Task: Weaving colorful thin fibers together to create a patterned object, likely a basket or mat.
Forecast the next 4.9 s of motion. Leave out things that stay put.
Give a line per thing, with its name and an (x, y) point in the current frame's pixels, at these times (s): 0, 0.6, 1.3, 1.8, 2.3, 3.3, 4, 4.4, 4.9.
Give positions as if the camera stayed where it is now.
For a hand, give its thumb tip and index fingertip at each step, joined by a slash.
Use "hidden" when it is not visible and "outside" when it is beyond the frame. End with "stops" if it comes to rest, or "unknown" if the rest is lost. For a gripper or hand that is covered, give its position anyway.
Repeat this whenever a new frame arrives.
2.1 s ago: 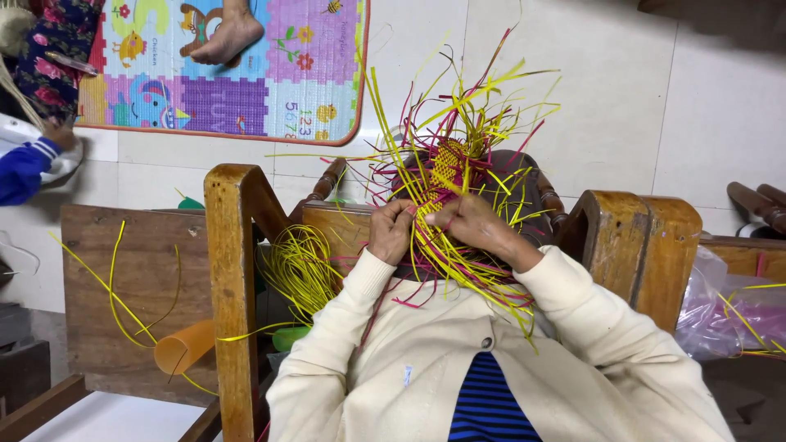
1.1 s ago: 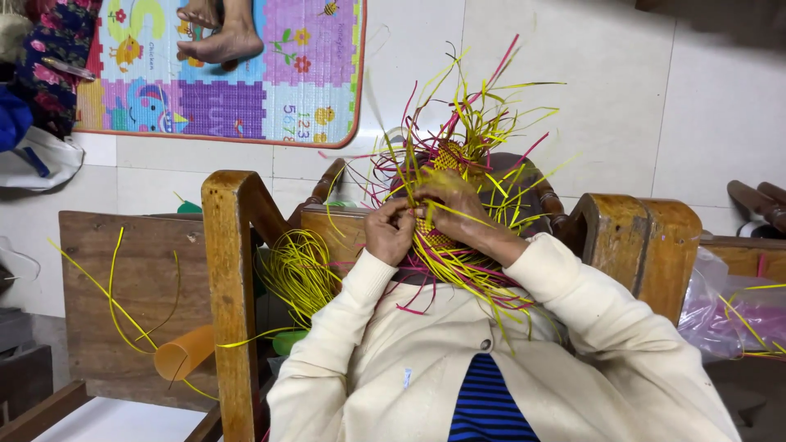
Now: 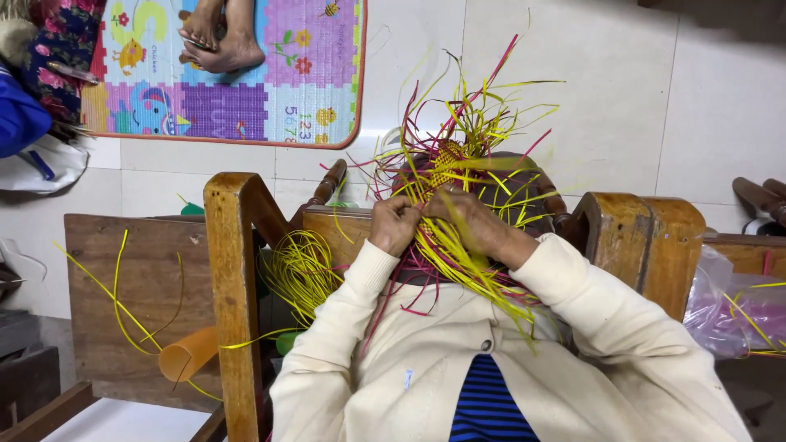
left hand: (415, 208)/(420, 211) (423, 206)/(425, 201) (425, 201)/(423, 207) (436, 198)/(436, 196) (433, 206)/(427, 203) (419, 198)/(415, 207) (400, 208)/(401, 217) (403, 211)/(407, 216) (406, 209)/(414, 214)
right hand: (427, 218)/(427, 218) (433, 200)/(434, 200) (425, 197)/(419, 196) (434, 198)/(430, 190) (453, 249)/(450, 261) (411, 229)/(407, 231) (411, 239)/(400, 238) (406, 204)/(401, 197) (413, 217)/(423, 223)

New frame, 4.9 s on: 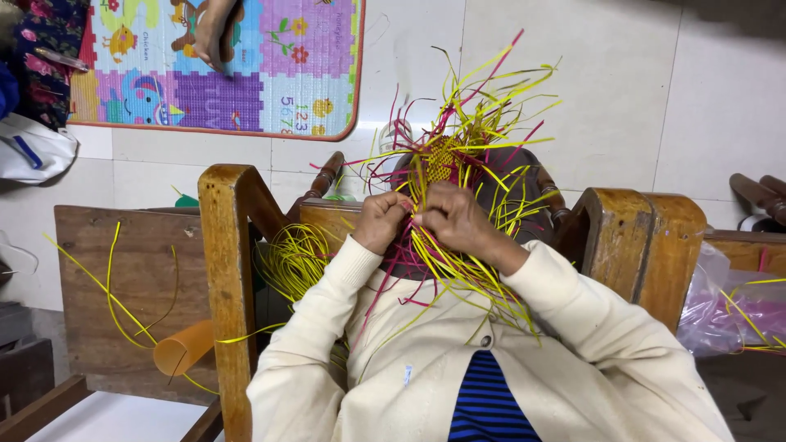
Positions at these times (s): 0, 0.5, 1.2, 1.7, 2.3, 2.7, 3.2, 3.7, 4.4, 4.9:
left hand: (407, 203)/(415, 208) (398, 209)/(409, 204) (409, 206)/(413, 209) (410, 206)/(419, 205) (409, 202)/(417, 204) (410, 200)/(418, 203) (409, 204)/(413, 195) (413, 202)/(418, 202) (413, 201)/(422, 202) (418, 198)/(423, 194)
right hand: (414, 212)/(424, 217) (413, 218)/(423, 225) (423, 218)/(423, 222) (420, 197)/(413, 194) (424, 215)/(430, 219) (426, 218)/(431, 224) (437, 188)/(430, 190) (423, 209)/(421, 211) (426, 203)/(428, 203) (434, 193)/(429, 190)

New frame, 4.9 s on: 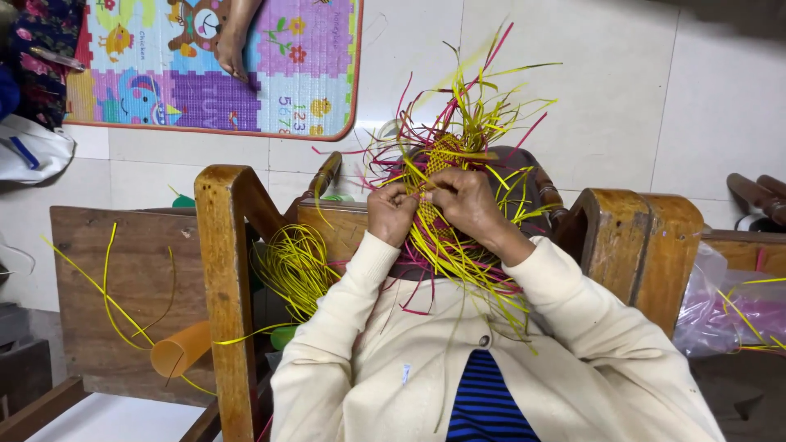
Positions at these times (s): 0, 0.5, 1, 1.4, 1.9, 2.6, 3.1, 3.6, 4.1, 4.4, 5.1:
left hand: (415, 199)/(420, 194) (415, 198)/(421, 204) (426, 202)/(424, 206) (423, 194)/(426, 187) (422, 199)/(422, 203) (407, 216)/(410, 216) (428, 204)/(418, 205) (421, 210)/(421, 209) (416, 206)/(414, 208) (422, 208)/(412, 216) (401, 215)/(408, 213)
right hand: (431, 193)/(426, 190) (428, 215)/(433, 223) (430, 184)/(428, 199) (435, 190)/(430, 187) (437, 231)/(433, 241) (437, 258)/(441, 264) (426, 192)/(419, 187) (427, 206)/(418, 206) (414, 205)/(417, 214) (381, 283)/(377, 288) (409, 210)/(400, 201)

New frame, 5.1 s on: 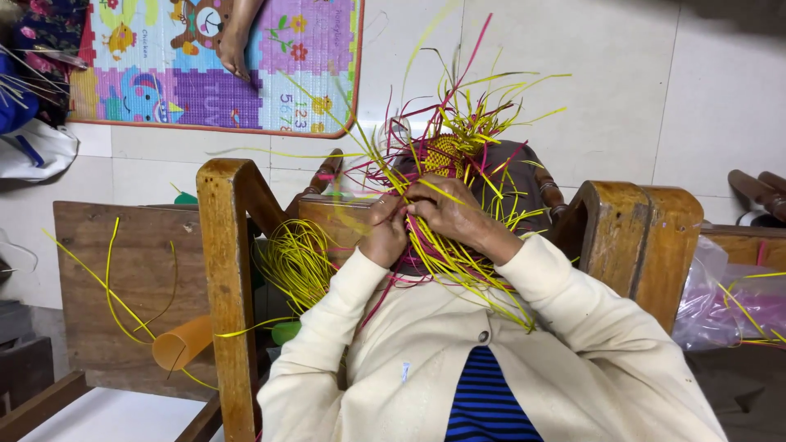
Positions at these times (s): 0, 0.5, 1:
right hand: (410, 203)/(401, 195) (423, 224)/(424, 227) (426, 210)/(418, 215)

